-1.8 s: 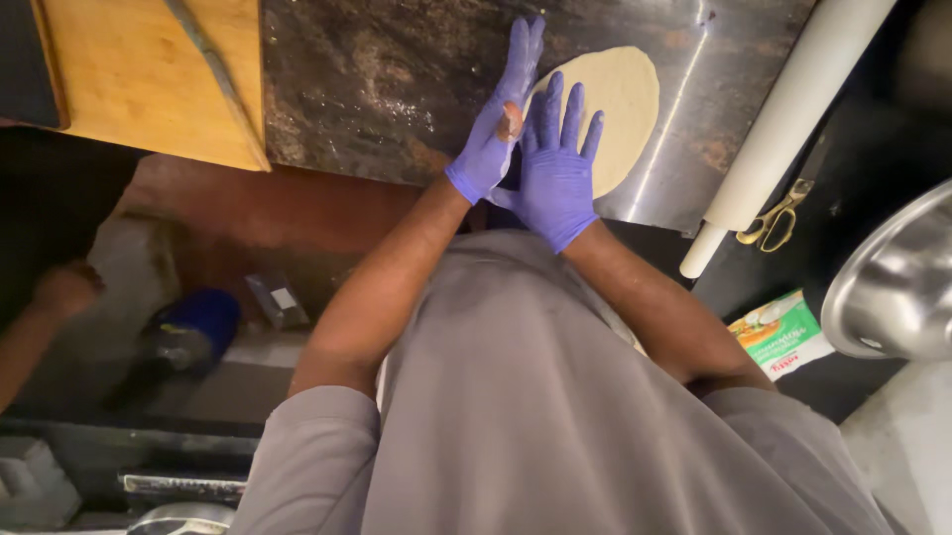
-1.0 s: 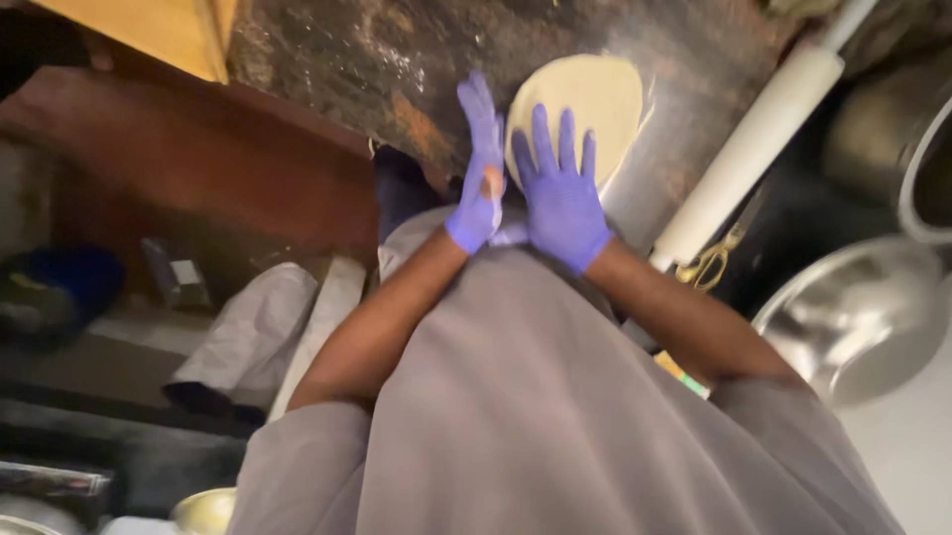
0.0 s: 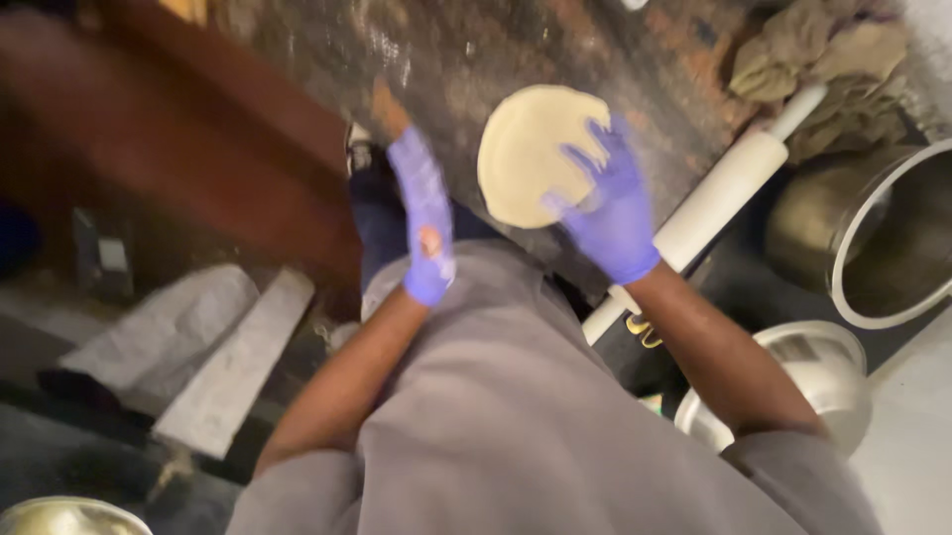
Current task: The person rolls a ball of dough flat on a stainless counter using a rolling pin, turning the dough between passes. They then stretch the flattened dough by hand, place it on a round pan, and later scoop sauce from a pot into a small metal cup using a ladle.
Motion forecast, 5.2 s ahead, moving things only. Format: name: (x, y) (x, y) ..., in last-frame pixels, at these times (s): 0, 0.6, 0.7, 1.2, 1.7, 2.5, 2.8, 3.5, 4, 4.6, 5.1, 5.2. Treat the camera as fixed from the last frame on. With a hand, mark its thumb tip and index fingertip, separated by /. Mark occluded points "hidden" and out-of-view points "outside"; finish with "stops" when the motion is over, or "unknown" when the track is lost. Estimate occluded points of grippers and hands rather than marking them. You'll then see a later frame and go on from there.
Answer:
flat round dough: (544, 155) (536, 170) (534, 172) (706, 144) (554, 154) (549, 162) (550, 160) (555, 158) (555, 153) (558, 146) stops
left hand: (426, 230)/(399, 147) (392, 179)/(412, 165) (387, 174)/(407, 162) (575, 162)/(618, 184) (503, 87)/(501, 69) (641, 63)/(645, 85) (619, 28)/(641, 81) (559, 37)/(599, 46) (517, 63)/(552, 14) (489, 87)/(504, 12) (476, 119)/(475, 39) (476, 129)/(470, 47)
right hand: (540, 216)/(568, 141) (571, 176)/(579, 165) (566, 180)/(569, 166) (721, 254)/(734, 182) (478, 232)/(479, 221) (495, 86)/(580, 123) (480, 91)/(564, 117) (459, 105)/(552, 105) (444, 136)/(530, 101) (450, 170)/(524, 105) (458, 200)/(518, 111) (462, 204)/(516, 114)

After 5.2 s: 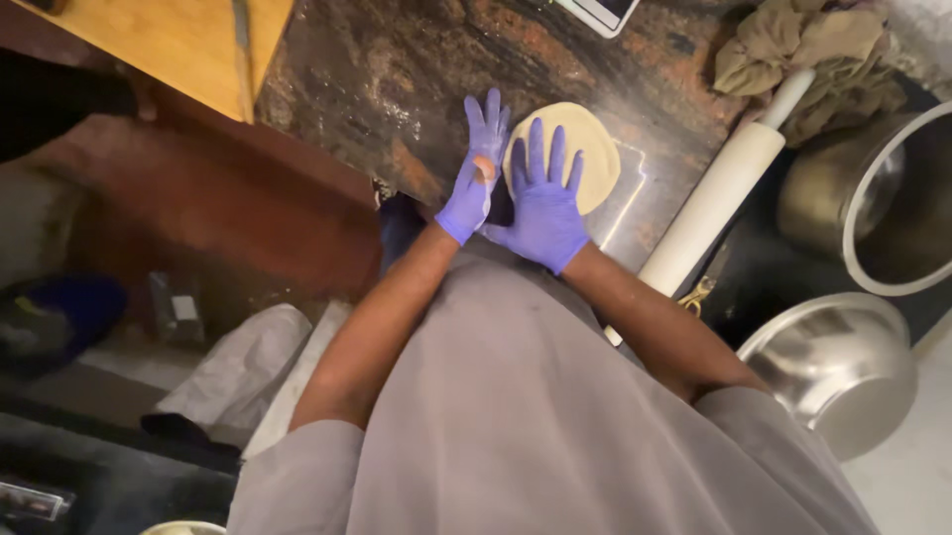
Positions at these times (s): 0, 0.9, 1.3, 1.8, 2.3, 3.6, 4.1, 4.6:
flat round dough: (562, 162) (561, 158) (558, 158) (560, 159) (554, 167) (546, 184) (550, 188) (554, 189)
left hand: (485, 165)/(471, 91) (499, 211)/(464, 143) (509, 213)/(464, 152) (512, 224)/(465, 170) (431, 251)/(455, 237) (538, 121)/(534, 109) (590, 105)/(619, 113) (530, 119)/(578, 79)
right hand: (483, 229)/(520, 142) (512, 240)/(517, 162) (520, 258)/(515, 170) (533, 252)/(534, 177) (583, 195)/(608, 179) (486, 233)/(477, 220) (473, 139)/(556, 143) (451, 155)/(527, 134)

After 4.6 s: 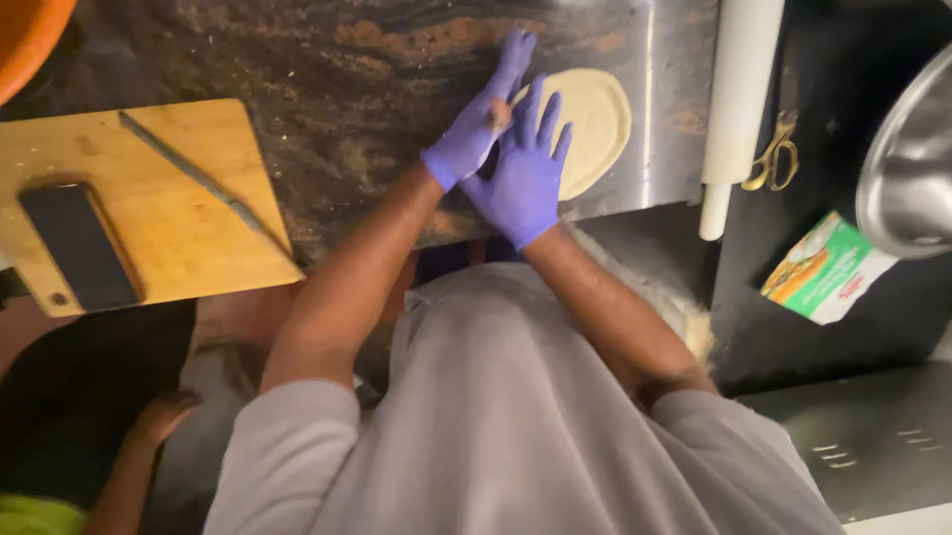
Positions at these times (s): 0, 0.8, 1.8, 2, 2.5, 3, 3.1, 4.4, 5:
flat round dough: (568, 134) (565, 124) (561, 117) (559, 118) (555, 114) (552, 118) (554, 116) (560, 127) (560, 127)
left hand: (507, 111)/(524, 23) (478, 172)/(453, 90) (512, 219)/(456, 155) (526, 217)/(461, 160) (500, 248)/(460, 179) (447, 294)/(453, 264) (433, 323)/(443, 297) (408, 327)/(425, 313) (364, 262)/(382, 259)
right hand: (458, 171)/(510, 101) (513, 214)/(515, 120) (548, 202)/(516, 134) (556, 201)/(515, 141) (588, 224)/(527, 160) (589, 217)/(532, 175) (596, 212)/(536, 173) (623, 201)/(599, 151) (604, 190)/(616, 131)

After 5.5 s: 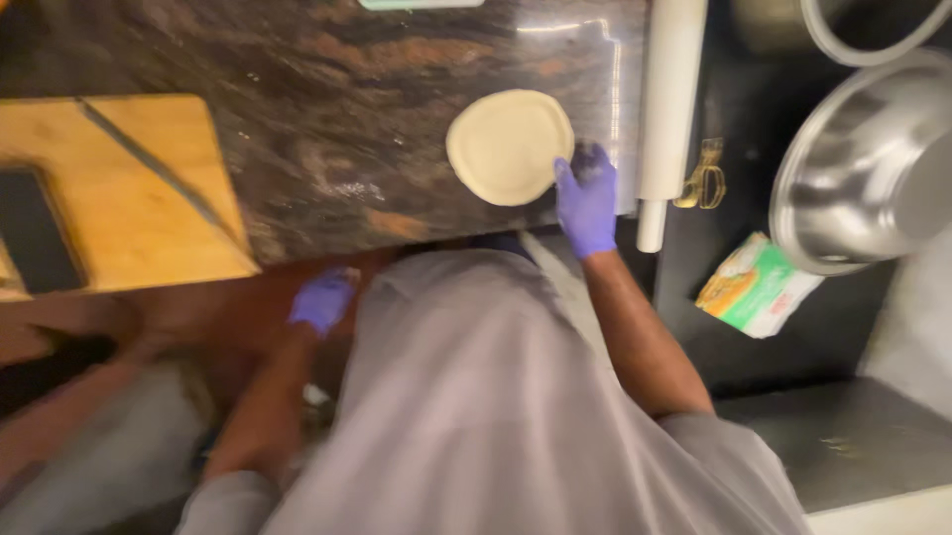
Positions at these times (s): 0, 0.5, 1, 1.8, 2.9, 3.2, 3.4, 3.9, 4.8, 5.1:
flat round dough: (510, 146) (513, 149) (512, 144) (643, 181) (471, 299) (463, 469) (482, 452) (558, 351) (370, 353) (441, 325)
left hand: (362, 266)/(354, 265) (457, 306)/(457, 264) (435, 289)/(423, 243) (508, 203)/(608, 202) (496, 305)/(499, 266) (461, 449)/(480, 436) (507, 475)/(535, 473) (577, 440)/(618, 438) (368, 412)/(393, 381) (464, 433)/(477, 402)
right hand: (558, 159)/(595, 138) (527, 177)/(535, 187) (534, 153)/(532, 142) (638, 261)/(643, 212) (503, 357)/(473, 312) (496, 452)/(465, 442) (473, 321)/(454, 296) (529, 248)/(516, 217) (406, 235)/(377, 209) (370, 270)/(346, 251)

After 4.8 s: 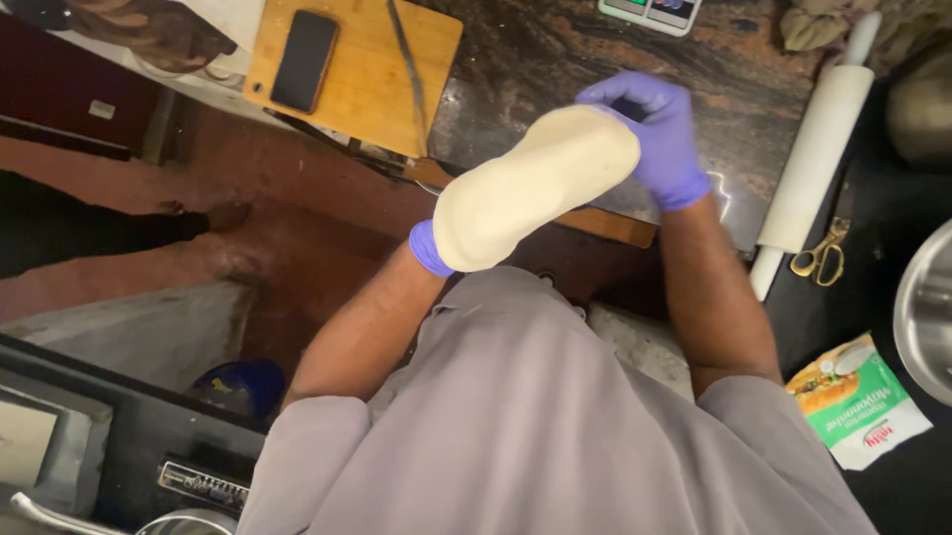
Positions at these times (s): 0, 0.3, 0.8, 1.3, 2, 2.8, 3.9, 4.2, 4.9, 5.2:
flat round dough: (533, 184) (603, 180) (803, 137) (518, 129) (572, 169) (632, 107) (656, 159) (664, 157) stops
left hand: (534, 193)/(567, 173) (628, 197)/(659, 159) (619, 227)/(648, 201) (515, 143)/(547, 131) (598, 193)/(633, 157) (533, 43)/(617, 73) (593, 185)/(586, 182) (540, 207)/(542, 203) (386, 327)/(389, 326) (420, 318)/(420, 314)
right hand: (596, 117)/(584, 90) (536, 162)/(525, 142) (731, 102)/(740, 62) (503, 144)/(474, 120) (581, 154)/(578, 128) (614, 140)/(603, 84) (680, 222)/(675, 218) (667, 255)/(677, 246) (555, 200)/(556, 204) (558, 194)/(560, 200)

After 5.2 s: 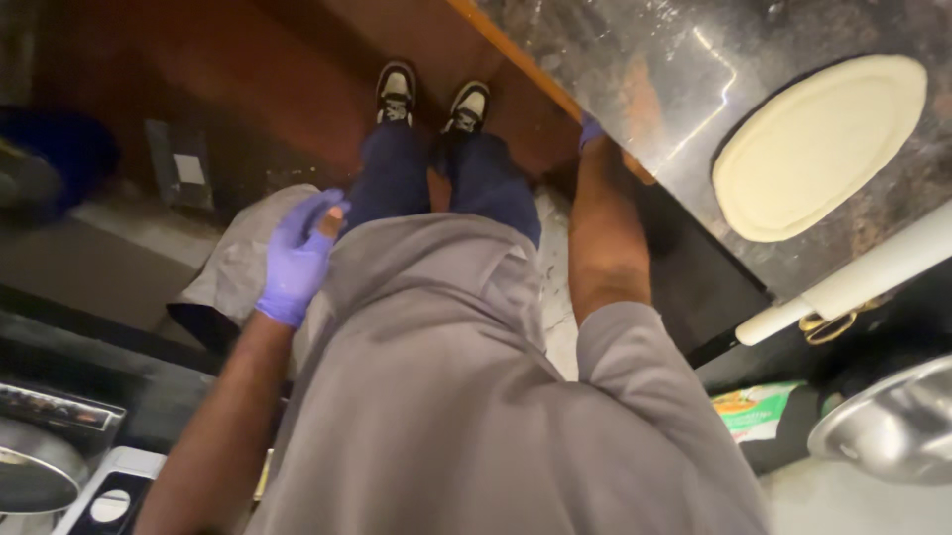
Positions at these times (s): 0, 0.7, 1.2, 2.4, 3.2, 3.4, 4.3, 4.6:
round metal pan: hidden (497, 178) (574, 82) (676, 19) (682, 29) (662, 12) outside (634, 1)
left hand: (333, 215)/(334, 199) (325, 136)/(301, 97) (359, 107)/(389, 46) outside (33, 61)/(4, 80) (152, 93)/(152, 116) (228, 167)/(215, 151) (212, 106)/(209, 96)
right hand: (592, 76)/(589, 85) (547, 231)/(548, 237) (612, 226)/(618, 231) (630, 207)/(629, 215) (656, 172)/(651, 184) (645, 147)/(638, 159) (639, 99)/(627, 101) (636, 137)/(654, 133)

